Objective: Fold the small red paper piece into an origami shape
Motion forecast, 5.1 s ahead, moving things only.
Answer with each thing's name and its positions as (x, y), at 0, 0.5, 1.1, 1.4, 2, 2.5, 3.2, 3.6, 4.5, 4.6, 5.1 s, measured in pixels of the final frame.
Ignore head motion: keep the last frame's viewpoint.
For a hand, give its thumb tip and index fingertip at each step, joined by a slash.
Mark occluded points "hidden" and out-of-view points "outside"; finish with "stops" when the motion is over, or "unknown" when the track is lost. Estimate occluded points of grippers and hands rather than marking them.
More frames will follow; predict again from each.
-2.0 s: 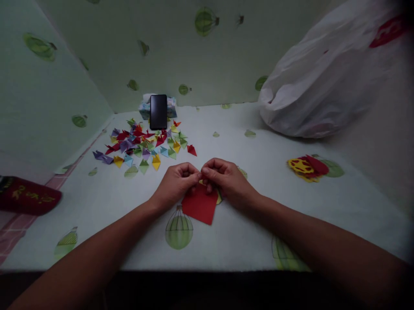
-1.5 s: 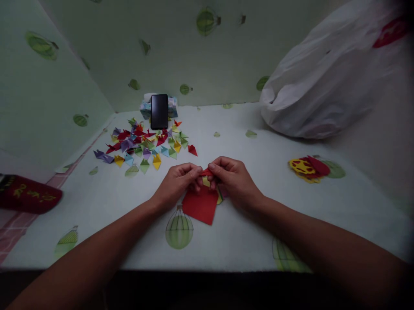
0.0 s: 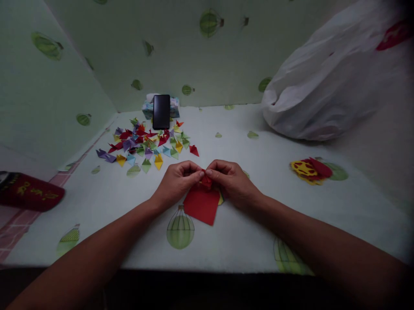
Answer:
small folded red paper piece: (206, 180) (206, 180) (203, 179) (202, 175) (204, 170) (204, 172) (203, 172) (201, 174) stops
left hand: (206, 173)/(202, 177) (207, 174)/(203, 178) (204, 169)/(200, 176) (203, 166)/(199, 174) (204, 167)/(202, 172) (205, 167)/(202, 172) (206, 168)/(202, 172) (202, 167)/(200, 169) (202, 165)/(199, 171) (201, 163)/(198, 170) (203, 167)/(198, 173)

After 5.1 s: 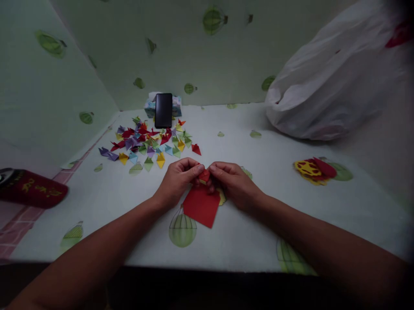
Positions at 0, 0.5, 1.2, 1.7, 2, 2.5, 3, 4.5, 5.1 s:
left hand: (206, 166)/(200, 172) (205, 164)/(201, 173) (207, 168)/(202, 174) (207, 166)/(202, 173) (208, 167)/(203, 173) (208, 167)/(206, 175) (209, 168)/(203, 174) (205, 166)/(203, 178) (209, 168)/(205, 181)

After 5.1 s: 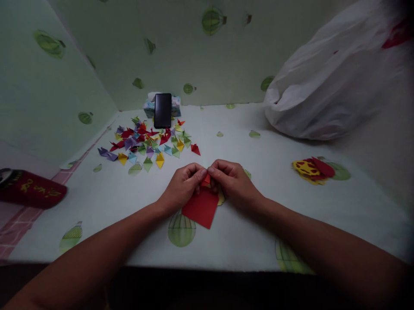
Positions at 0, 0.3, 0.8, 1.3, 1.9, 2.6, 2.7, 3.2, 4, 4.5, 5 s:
small folded red paper piece: (206, 179) (208, 177) (211, 178) (206, 167) (207, 167) (207, 171) (207, 171) (207, 171) (207, 309) outside outside
left hand: (208, 168)/(204, 181) (210, 171)/(206, 182) (211, 173)/(207, 183) (205, 167)/(201, 176) (206, 168)/(202, 177) (210, 171)/(207, 179) (209, 170)/(204, 178) (210, 173)/(204, 180) (204, 308)/outside outside outside
right hand: (206, 169)/(213, 179) (208, 167)/(215, 178) (207, 165)/(215, 176) (204, 170)/(211, 178) (204, 171)/(215, 180) (206, 166)/(213, 177) (208, 164)/(210, 171) (206, 169)/(209, 172) outside outside outside

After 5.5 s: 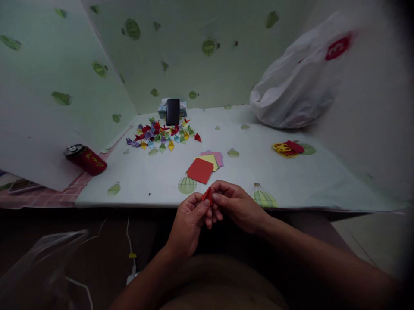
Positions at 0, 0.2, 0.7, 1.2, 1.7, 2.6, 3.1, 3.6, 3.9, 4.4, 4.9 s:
small folded red paper piece: (207, 195) (207, 195) (206, 195) (208, 196) (208, 196) (204, 198) (205, 201) (205, 202) (204, 204) (202, 203) (206, 207)
left hand: (213, 198)/(210, 208) (212, 199)/(210, 209) (211, 200)/(210, 208) (205, 200)/(203, 198) (205, 201)/(204, 201) (205, 202)/(206, 202) (204, 202)/(205, 203) (202, 201)/(205, 202) (201, 202)/(205, 204) (205, 205)/(203, 207) (203, 209)/(202, 206)
right hand: (210, 195)/(211, 199) (209, 196)/(210, 199) (208, 199)/(209, 200) (209, 198)/(211, 199) (209, 200)/(210, 201) (206, 204)/(208, 198) (206, 203)/(210, 203) (206, 202)/(210, 202) (205, 202)/(210, 203) (201, 208)/(206, 206) (208, 206)/(207, 210)

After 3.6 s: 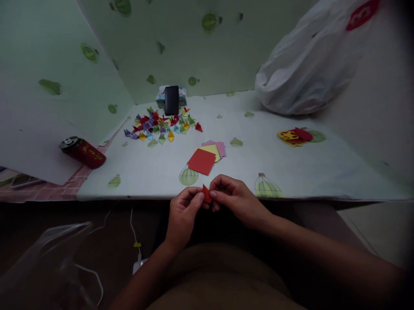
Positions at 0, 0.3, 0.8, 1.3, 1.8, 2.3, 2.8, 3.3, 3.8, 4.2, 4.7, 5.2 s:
small folded red paper piece: (206, 194) (206, 195) (204, 195) (208, 199) (209, 202) (209, 199) (207, 194) (208, 203) (207, 208) stops
left hand: (203, 193)/(207, 193) (203, 193)/(207, 195) (207, 197)/(204, 198) (205, 201)/(203, 198) (203, 206)/(207, 202) (203, 201)/(207, 199) (204, 197)/(207, 198) (204, 196)/(205, 196) (202, 198)/(203, 204) stops
right hand: (208, 193)/(212, 194) (207, 194)/(212, 194) (203, 199)/(208, 197) (210, 198)/(209, 201) (211, 200)/(210, 204) (207, 199)/(208, 199) (208, 195)/(207, 195) (207, 197)/(210, 203) (204, 204)/(208, 210) stops

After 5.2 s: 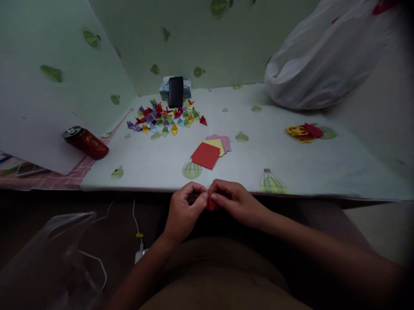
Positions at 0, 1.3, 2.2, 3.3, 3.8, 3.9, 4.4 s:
small folded red paper piece: (211, 202) (209, 196) (209, 189) (207, 194) (206, 201) stops

